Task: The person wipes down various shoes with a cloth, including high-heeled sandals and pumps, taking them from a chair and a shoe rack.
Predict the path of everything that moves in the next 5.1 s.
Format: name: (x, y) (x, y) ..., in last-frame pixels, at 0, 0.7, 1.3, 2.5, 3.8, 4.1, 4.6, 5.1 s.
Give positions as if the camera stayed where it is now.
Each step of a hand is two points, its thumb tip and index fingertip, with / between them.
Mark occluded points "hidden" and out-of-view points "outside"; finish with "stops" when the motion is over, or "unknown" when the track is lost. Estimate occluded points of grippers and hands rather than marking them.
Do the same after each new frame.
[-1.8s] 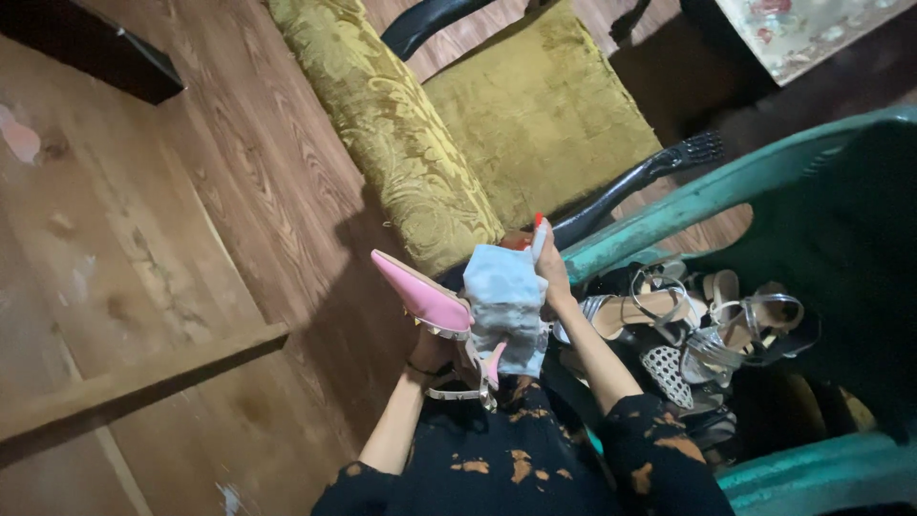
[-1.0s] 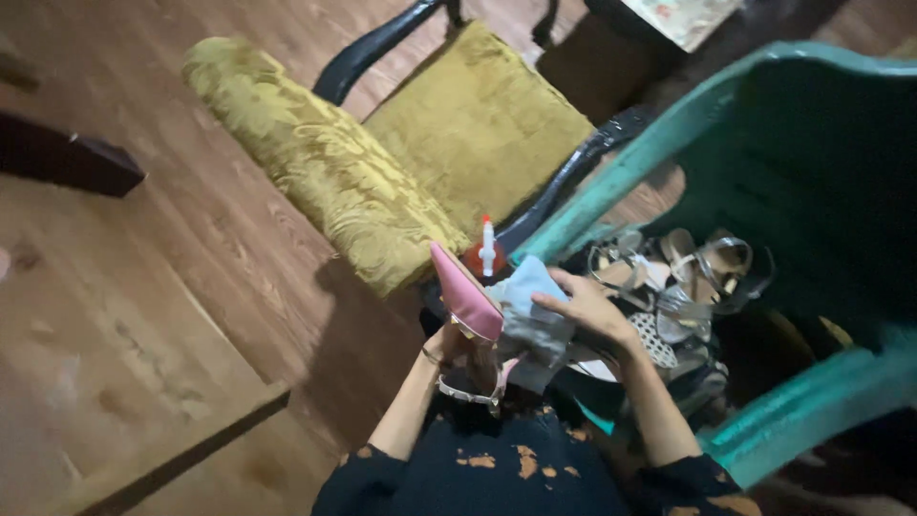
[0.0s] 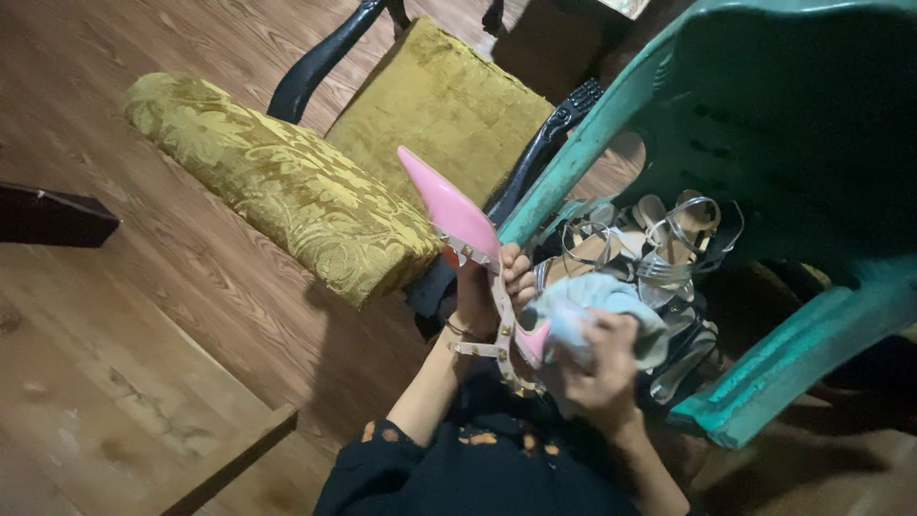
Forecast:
pink studded high-heeled shoe: (480, 261) (487, 262) (477, 256) (497, 248) (508, 264) (499, 262) (559, 305) (599, 352)
light blue cloth: (599, 318) (557, 311) (564, 353) (538, 359) (601, 381) (574, 370) (645, 354) (706, 379)
left hand: (482, 243)/(503, 265) (483, 241)/(505, 264) (473, 240)/(500, 262) (498, 236)/(523, 236) (509, 281)/(539, 244) (497, 268)/(517, 286) (554, 314)/(554, 339) (591, 357)/(591, 375)
right hand: (559, 343)/(576, 318) (523, 342)/(531, 318) (582, 350)/(585, 306) (557, 294)/(552, 273) (559, 311)/(538, 301) (620, 310)/(609, 314) (697, 309)/(726, 302) (719, 318)/(712, 306)

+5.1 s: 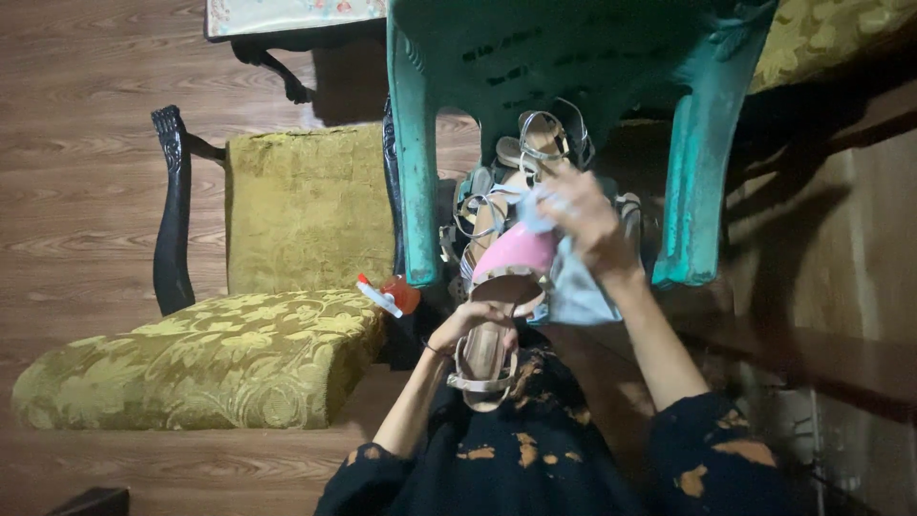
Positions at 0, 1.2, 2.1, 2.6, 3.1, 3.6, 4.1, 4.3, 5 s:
pink studded high-heeled shoe: (502, 304) (515, 291) (497, 298) (509, 314) (477, 267) (467, 246) (516, 291) (544, 345) outside
light blue cloth: (573, 272) (589, 268) (571, 265) (569, 250) (545, 245) (540, 223) (524, 202) stops
left hand: (497, 313)/(508, 327) (508, 304)/(522, 282) (496, 304)/(534, 314) (478, 321)/(500, 317) (476, 272)/(499, 283) (465, 249)/(496, 245) (510, 291)/(535, 316) (557, 330)/(568, 350) (670, 512)/(618, 512)
right hand: (549, 215)/(535, 211) (581, 207)/(565, 192) (546, 274)/(539, 246) (560, 178)/(558, 166) (547, 198)/(554, 183) (566, 212)/(589, 192) (588, 320)/(605, 299) (566, 421)/(572, 405) outside

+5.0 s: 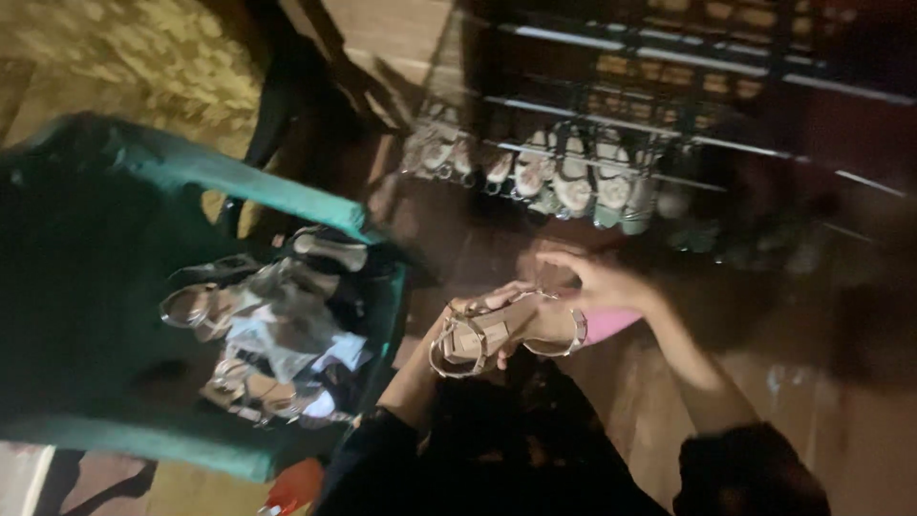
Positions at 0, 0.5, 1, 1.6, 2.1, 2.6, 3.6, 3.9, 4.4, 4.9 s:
pink studded high-heeled shoe: (527, 325) (559, 297) (536, 304) (397, 331) (317, 377) (270, 306) (274, 284) (282, 298) (281, 304) (278, 307)
light blue cloth: (287, 322) (287, 322) (287, 322) (287, 322) (287, 322) (328, 320) (278, 416) (308, 416) (335, 363) (335, 362)
left hand: (508, 291)/(525, 327) (511, 272)/(552, 257) (465, 262)/(487, 266) (396, 314)/(407, 302) (328, 364)/(349, 355) (273, 344)/(283, 320) (253, 499)/(251, 478) (271, 483)/(271, 471) (331, 354)/(320, 360) (316, 375)/(310, 372)
right hand: (549, 305)/(543, 245) (572, 281)/(555, 273) (555, 293)/(538, 276) (427, 309)/(422, 306) (356, 321)/(355, 326) (335, 285)/(334, 294) (319, 269)/(320, 269) (326, 289)/(323, 279) (323, 286)/(322, 275) (346, 244)/(336, 223)

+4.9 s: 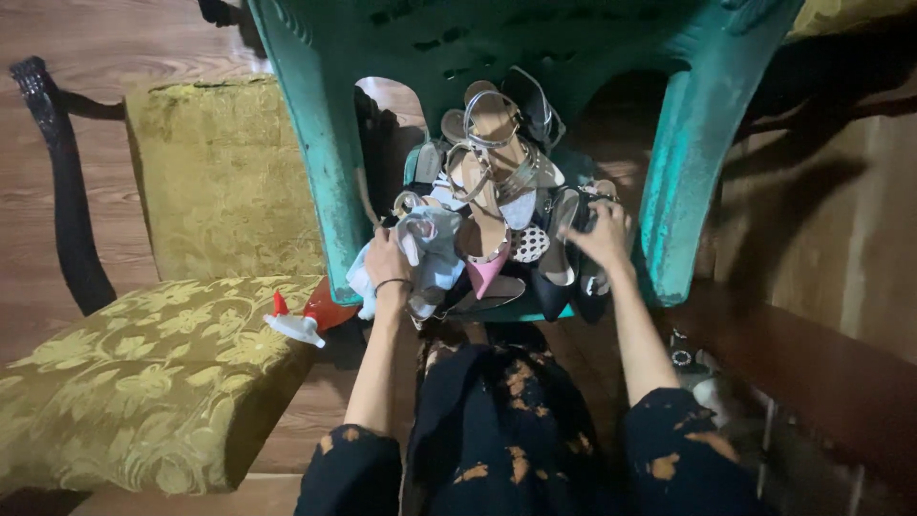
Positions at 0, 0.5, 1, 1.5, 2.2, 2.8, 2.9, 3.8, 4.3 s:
pink studded high-heeled shoe: (603, 191) (603, 191) (603, 191) (603, 191) (603, 191) (603, 191) (603, 191) (583, 301) (692, 327)
light blue cloth: (418, 258) (418, 255) (416, 247) (412, 247) (386, 265) stops
pair of black slingback shoes: (575, 255) (575, 241) (592, 286) (612, 271) (500, 265) (515, 244) (515, 231) (600, 231) (584, 198)
left hand: (398, 243)/(398, 232) (418, 265)/(393, 234) (425, 272)/(395, 211) (426, 258)/(419, 228) (489, 251)/(508, 228) (455, 237)/(471, 224) (453, 232)/(464, 218) (566, 206)/(576, 202) (554, 176)/(565, 174)
right hand: (568, 231)/(594, 206) (577, 243)/(608, 224) (603, 274)/(620, 257) (621, 275)/(640, 253) (506, 265)/(508, 237) (649, 202)/(633, 194) (626, 205)/(616, 200) (556, 322)/(570, 313) (603, 350)/(624, 329)

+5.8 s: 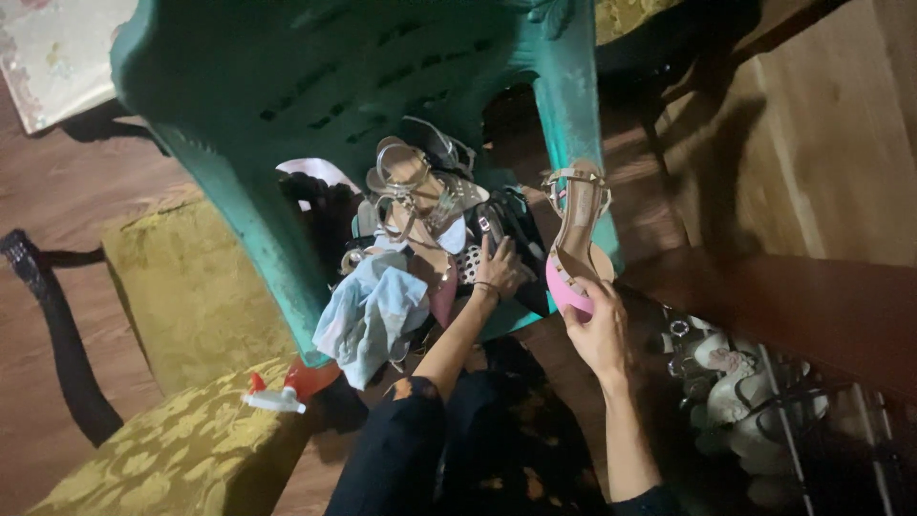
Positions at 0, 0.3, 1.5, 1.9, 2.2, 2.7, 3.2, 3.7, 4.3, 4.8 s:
pink studded high-heeled shoe: (576, 251) (503, 274) outside outside outside outside outside outside outside outside
light blue cloth: (370, 312) (370, 312) (352, 316) (379, 323) (368, 348) (360, 402) (352, 452) (386, 488) outside outside
pair of black slingback shoes: (519, 251) (495, 265) stops
left hand: (520, 276)/(519, 262) (495, 265)/(509, 251) (238, 483)/(249, 426) (239, 475)/(261, 414) (266, 459)/(290, 401) (273, 431)/(296, 387) (280, 432)/(307, 389) (311, 424)/(330, 381) (331, 417)/(350, 375) (309, 409)/(321, 363)
right hand: (566, 304)/(578, 278) (523, 311)/(525, 283) (381, 313)/(354, 294) (408, 275)/(396, 255) (390, 317)/(380, 309) (407, 421)/(405, 374) (385, 475)/(397, 403) (449, 482)/(469, 428) (554, 494)/(562, 493) (397, 492)/(405, 446)

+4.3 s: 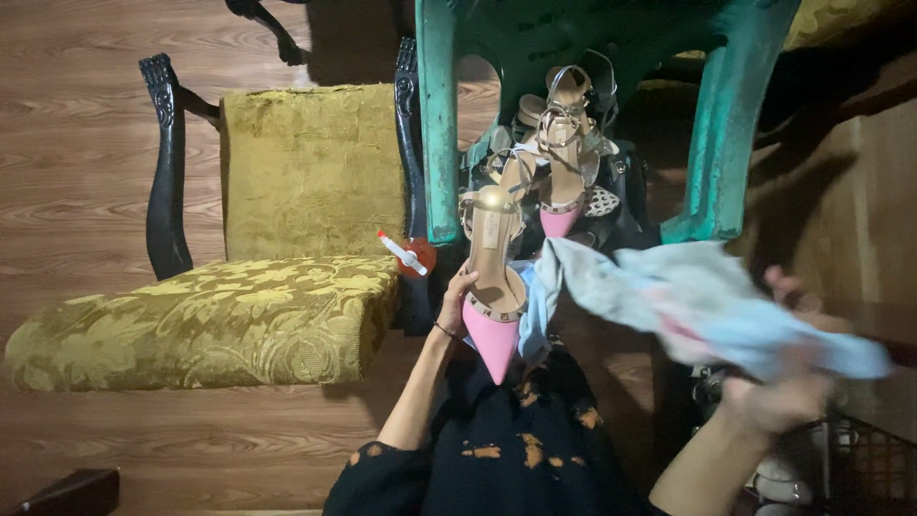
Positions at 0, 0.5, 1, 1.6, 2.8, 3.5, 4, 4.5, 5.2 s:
pink studded high-heeled shoe: (493, 281) (501, 250) (501, 251) (499, 246) (484, 248) (492, 252) (468, 242) (440, 253) (471, 293)
light blue cloth: (688, 301) (579, 311) (545, 321) (531, 340) (515, 339) (533, 315) (532, 369) (546, 338) (585, 259)
left hand: (475, 273)/(489, 250) (482, 245)/(488, 219) (472, 234)/(489, 225) (468, 231)/(505, 225) (449, 224)/(500, 217) (464, 229)/(502, 224) (432, 228)/(465, 214) (407, 244)/(436, 225) (437, 268)/(473, 255)
right hand: (756, 322)/(765, 322) (575, 317)/(594, 277) (523, 357)/(514, 330) (517, 359)/(511, 335) (511, 344)/(518, 314) (538, 289)/(540, 262) (560, 294)/(539, 281) (565, 287)/(553, 266) (584, 253)/(611, 200)

